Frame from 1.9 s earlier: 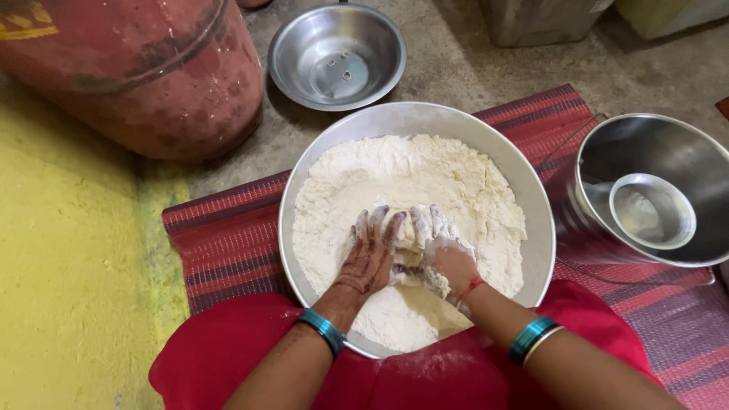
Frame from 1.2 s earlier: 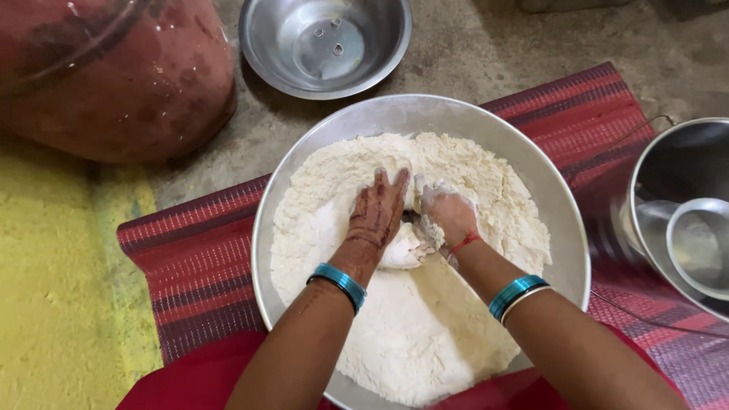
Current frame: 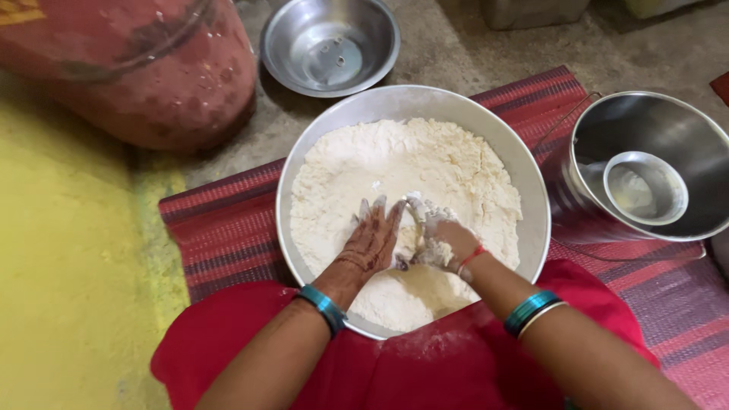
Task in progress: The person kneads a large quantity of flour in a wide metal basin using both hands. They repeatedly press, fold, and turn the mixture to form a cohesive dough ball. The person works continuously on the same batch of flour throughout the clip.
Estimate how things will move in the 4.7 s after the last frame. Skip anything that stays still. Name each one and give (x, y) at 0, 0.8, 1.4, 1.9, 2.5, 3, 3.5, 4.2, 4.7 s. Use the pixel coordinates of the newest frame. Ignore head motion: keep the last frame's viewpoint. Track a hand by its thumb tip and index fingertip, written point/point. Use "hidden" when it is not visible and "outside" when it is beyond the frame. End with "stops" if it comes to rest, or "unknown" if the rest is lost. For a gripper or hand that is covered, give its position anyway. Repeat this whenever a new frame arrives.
lump of white dough: (407, 235) (402, 214) (406, 210) (408, 224) (403, 215) (403, 209) (407, 223) (402, 215) (402, 213)
left hand: (390, 240)/(397, 199) (392, 190)/(392, 166) (393, 201)/(395, 169) (385, 231)/(400, 194) (390, 223)/(395, 174) (394, 213)/(390, 170) (389, 233)/(397, 179) (391, 223)/(390, 170) (388, 204)/(386, 168)
right hand: (416, 251)/(410, 212) (429, 203)/(417, 182) (421, 210)/(419, 186) (432, 233)/(423, 205) (427, 208)/(412, 177) (430, 205)/(420, 176) (426, 231)/(416, 182) (442, 213)/(420, 185) (421, 219)/(420, 175)

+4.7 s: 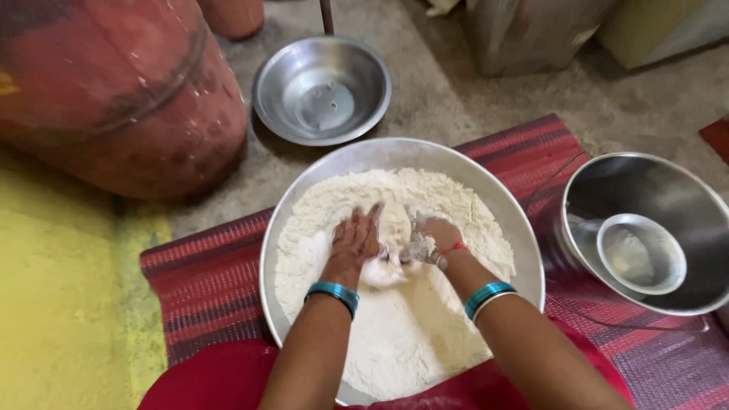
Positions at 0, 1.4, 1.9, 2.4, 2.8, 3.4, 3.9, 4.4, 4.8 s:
lump of white dough: (392, 245) (393, 251) (396, 248) (393, 265) (398, 254) (396, 240) (402, 249) (405, 259) (403, 260)
left hand: (377, 235)/(375, 199) (389, 240)/(377, 209) (392, 238)/(370, 207) (372, 277)/(371, 234) (383, 248)/(378, 218) (403, 232)/(378, 192) (396, 281)/(384, 234) (399, 269)/(401, 231) (397, 263)/(397, 221)
right hand: (410, 252)/(409, 207) (397, 249)/(412, 217) (397, 239)/(411, 208) (421, 267)/(410, 228) (412, 257)/(413, 217) (401, 234)/(410, 202) (421, 258)/(416, 211) (429, 253)/(427, 246) (424, 250)/(421, 234)

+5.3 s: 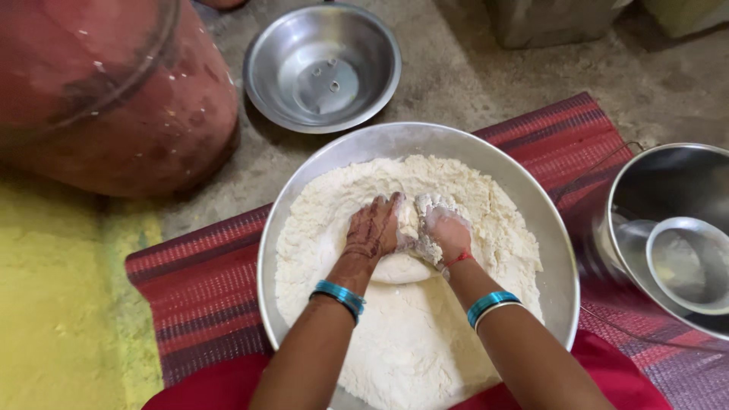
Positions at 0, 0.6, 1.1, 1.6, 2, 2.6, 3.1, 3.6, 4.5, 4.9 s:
lump of white dough: (404, 245) (397, 259) (396, 257) (396, 241) (398, 251) (407, 260) (400, 246) (398, 237) (396, 247) (397, 236)
left hand: (411, 238)/(395, 194) (379, 270)/(390, 226) (379, 250)/(380, 217) (379, 218)/(378, 195) (380, 252)/(378, 216) (398, 261)/(398, 223) (383, 235)/(390, 200) (387, 222)/(388, 187) (382, 245)/(387, 205) (383, 236)/(384, 188)
right hand: (434, 219)/(429, 206) (409, 265)/(402, 227) (408, 242)/(398, 217) (406, 206)/(413, 207) (413, 224)/(406, 214) (422, 266)/(415, 225) (426, 226)/(417, 212) (417, 211)/(418, 201) (406, 245)/(408, 211) (420, 213)/(412, 201)

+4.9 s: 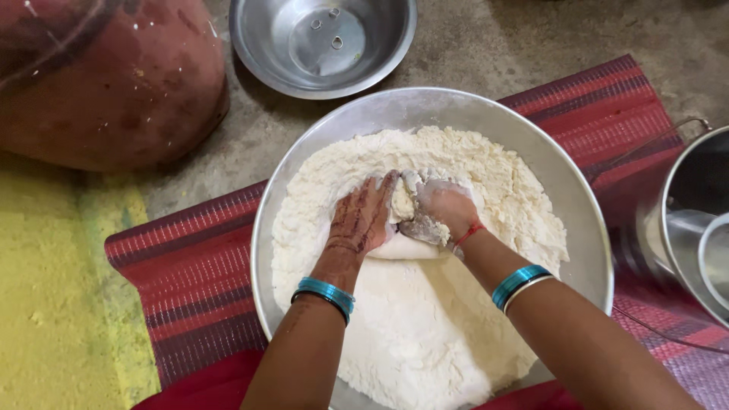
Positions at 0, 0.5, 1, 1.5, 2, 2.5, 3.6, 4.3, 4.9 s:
lump of white dough: (402, 223) (412, 226) (420, 257) (407, 244) (407, 233) (415, 255) (409, 204) (418, 233) (412, 224)
left hand: (388, 224)/(390, 173) (396, 236)/(398, 187) (403, 275)/(409, 235) (401, 236)/(404, 204) (403, 219)/(408, 183) (403, 256)/(415, 214) (400, 179)/(396, 167) (397, 228)/(399, 203) (412, 228)/(403, 187)
right hand: (427, 199)/(419, 186) (414, 235)/(417, 190) (430, 277)/(429, 226) (433, 234)/(430, 222) (422, 227)/(424, 195) (422, 272)/(430, 211) (432, 180)/(432, 179) (435, 253)/(427, 204) (452, 224)/(448, 208)

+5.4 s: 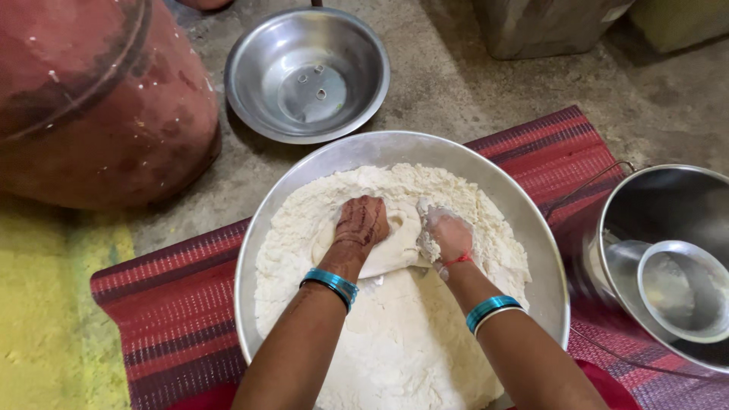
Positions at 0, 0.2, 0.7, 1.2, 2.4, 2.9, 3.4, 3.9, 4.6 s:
lump of white dough: (391, 238) (392, 240) (395, 268) (392, 265) (379, 284) (382, 260) (389, 259) (391, 258) (406, 308)
left hand: (381, 215)/(377, 215) (378, 207)/(374, 212) (392, 267)/(389, 236) (401, 252)/(395, 221) (404, 302)/(407, 266) (368, 261)/(370, 230) (365, 238)/(364, 215) (363, 237)/(369, 212) (412, 321)/(418, 257)
right hand: (427, 226)/(430, 218) (428, 217)/(431, 212) (430, 284)/(433, 233) (418, 261)/(412, 232) (417, 286)/(402, 245) (413, 269)/(408, 238) (407, 253)/(407, 246) (415, 260)/(412, 236) (436, 289)/(416, 253)

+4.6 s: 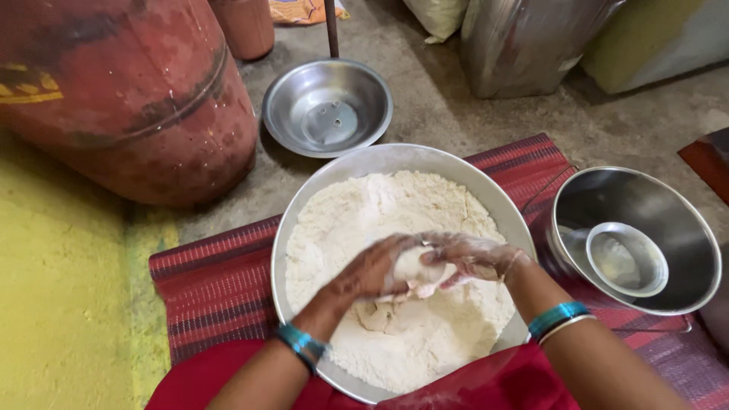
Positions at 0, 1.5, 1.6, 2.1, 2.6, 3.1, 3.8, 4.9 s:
lump of white dough: (408, 279) (399, 251) (401, 252) (399, 272) (397, 265) (395, 251) (404, 275) (399, 247)
left hand: (413, 289)/(418, 238) (391, 215)/(384, 195) (390, 212)/(385, 198) (378, 292)/(395, 236) (379, 271)/(391, 227) (385, 239)/(380, 205) (385, 254)/(374, 232) (382, 220)/(381, 217)
right hand: (432, 257)/(416, 238) (403, 224)/(412, 205) (403, 223)/(413, 209) (417, 309)/(413, 233) (405, 290)/(412, 223) (418, 229)/(420, 228) (404, 251)/(398, 223) (398, 225)/(410, 210)

